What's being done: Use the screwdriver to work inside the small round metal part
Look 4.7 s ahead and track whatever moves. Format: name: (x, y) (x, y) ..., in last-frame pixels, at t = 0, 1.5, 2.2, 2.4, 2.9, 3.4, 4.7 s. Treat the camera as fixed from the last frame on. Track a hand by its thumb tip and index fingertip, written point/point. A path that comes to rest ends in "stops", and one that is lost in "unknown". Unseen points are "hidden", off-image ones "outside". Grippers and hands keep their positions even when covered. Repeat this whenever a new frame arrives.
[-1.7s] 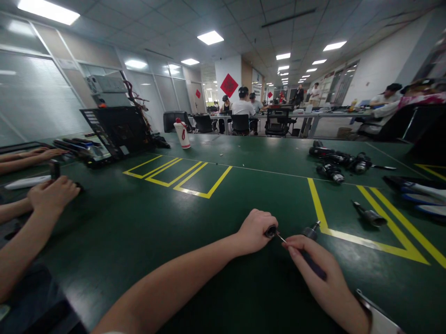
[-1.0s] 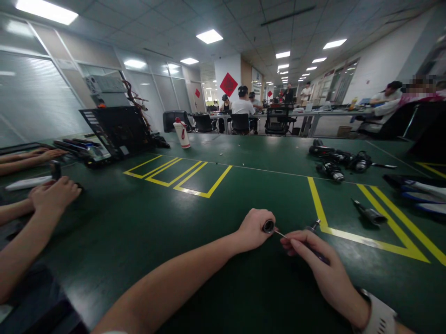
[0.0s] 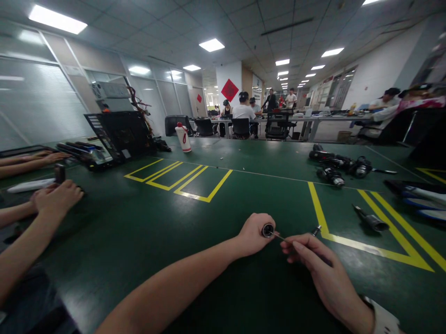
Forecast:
purple-handled screwdriver: (301, 249) (302, 257) (303, 258) (301, 257) (301, 255) (300, 254) (299, 248)
right hand: (295, 242)/(287, 244) (291, 252)/(283, 251) (292, 254)/(285, 253) (291, 253)/(283, 252) (290, 251)/(283, 251) (291, 250)/(283, 248) (291, 243)/(281, 242)

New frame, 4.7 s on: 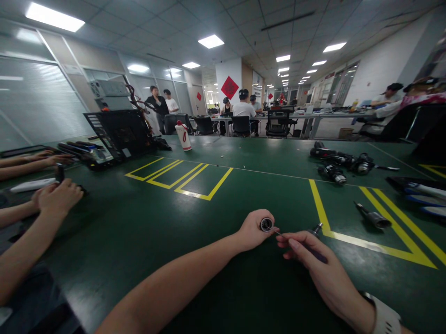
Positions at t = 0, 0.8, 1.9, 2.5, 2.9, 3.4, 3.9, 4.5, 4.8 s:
purple-handled screwdriver: (300, 245) (301, 240) (299, 246) (301, 246) (316, 249) (295, 250) (298, 244) stops
left hand: (280, 231)/(271, 229) (276, 234)/(275, 232) (268, 229)/(274, 233) (268, 232)/(274, 228) (273, 237)/(276, 233) (263, 226)/(269, 227) (267, 229)/(272, 231) stops
right hand: (291, 240)/(282, 239) (295, 234)/(288, 237) (290, 242)/(284, 242) (291, 240)/(288, 247) (305, 238)/(303, 246) (288, 250)/(280, 244) (288, 240)/(282, 239) (287, 241)/(281, 242) (291, 236)/(283, 238)

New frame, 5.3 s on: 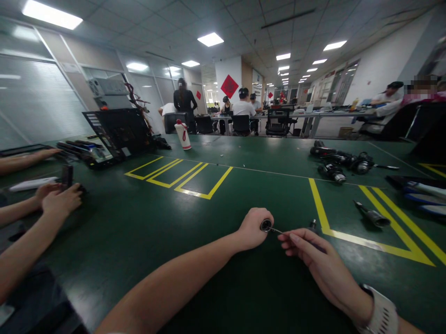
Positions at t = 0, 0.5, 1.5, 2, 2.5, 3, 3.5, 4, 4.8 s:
purple-handled screwdriver: (298, 239) (297, 244) (297, 240) (299, 240) (304, 242) (303, 242) (311, 243) (299, 248) (299, 242)
right hand: (291, 234)/(284, 238) (288, 240)/(280, 241) (293, 233)/(285, 238) (294, 234)/(287, 239) (296, 233)/(293, 240) (295, 234)/(294, 243) (302, 234)/(301, 241) (292, 246)/(286, 244) (291, 239)/(285, 240)

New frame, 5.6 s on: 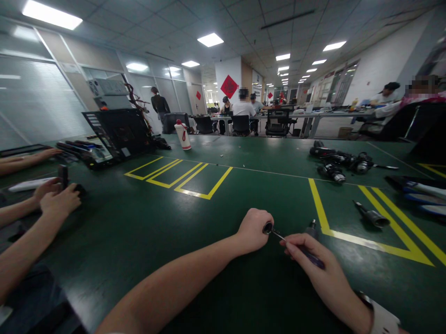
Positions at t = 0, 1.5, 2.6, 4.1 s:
purple-handled screwdriver: (298, 249) (298, 240) (300, 245) (304, 237)
round dark metal part with shaft: (268, 228) (265, 224) (267, 228) (261, 215)
left hand: (268, 229)/(272, 231) (265, 228)/(269, 230) (264, 227)/(270, 229) (271, 219)/(266, 214)
right hand: (288, 245)/(283, 245) (292, 234)/(286, 238) (293, 240)/(286, 242) (295, 236)/(292, 231)

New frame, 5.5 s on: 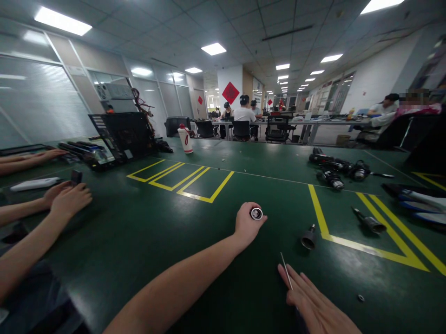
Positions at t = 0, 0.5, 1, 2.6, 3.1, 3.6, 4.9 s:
purple-handled screwdriver: (294, 299) (342, 277) (380, 260) hidden hidden (340, 292) (334, 271)
round dark metal part with shaft: (256, 213) (264, 213) (363, 249) (375, 253) stops
round dark metal part with shaft: (309, 238) (309, 238) (309, 238) (295, 257) (292, 250) (280, 244) (274, 233)
left hand: (265, 218)/(260, 210) (271, 221)/(267, 202) (377, 271)/(366, 231) (287, 274)/(300, 262) (288, 272)/(295, 268) (270, 256)/(286, 250) (272, 245)/(272, 225)

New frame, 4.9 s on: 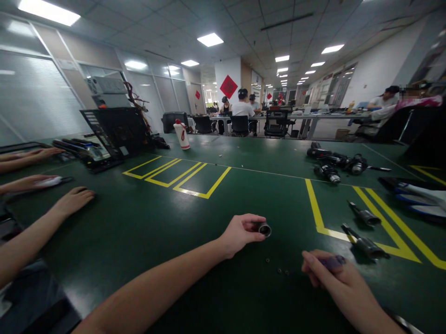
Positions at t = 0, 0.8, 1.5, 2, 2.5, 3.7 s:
purple-handled screwdriver: (325, 265) (311, 278) (303, 287) (322, 269) (313, 263) (309, 272)
round dark metal part with shaft: (263, 229) (270, 237) (266, 241) (262, 235) (265, 230) (273, 242)
left hand: (265, 240)/(266, 220) (273, 247)/(275, 229) (273, 246)/(271, 235) (268, 239)/(268, 229) (267, 238)/(269, 222) (277, 245)/(278, 233)
right hand: (302, 251)/(304, 276) (300, 279)/(290, 268) (296, 286)/(281, 277) (306, 264)/(302, 273) (303, 254)/(303, 272) (297, 273)/(288, 262)

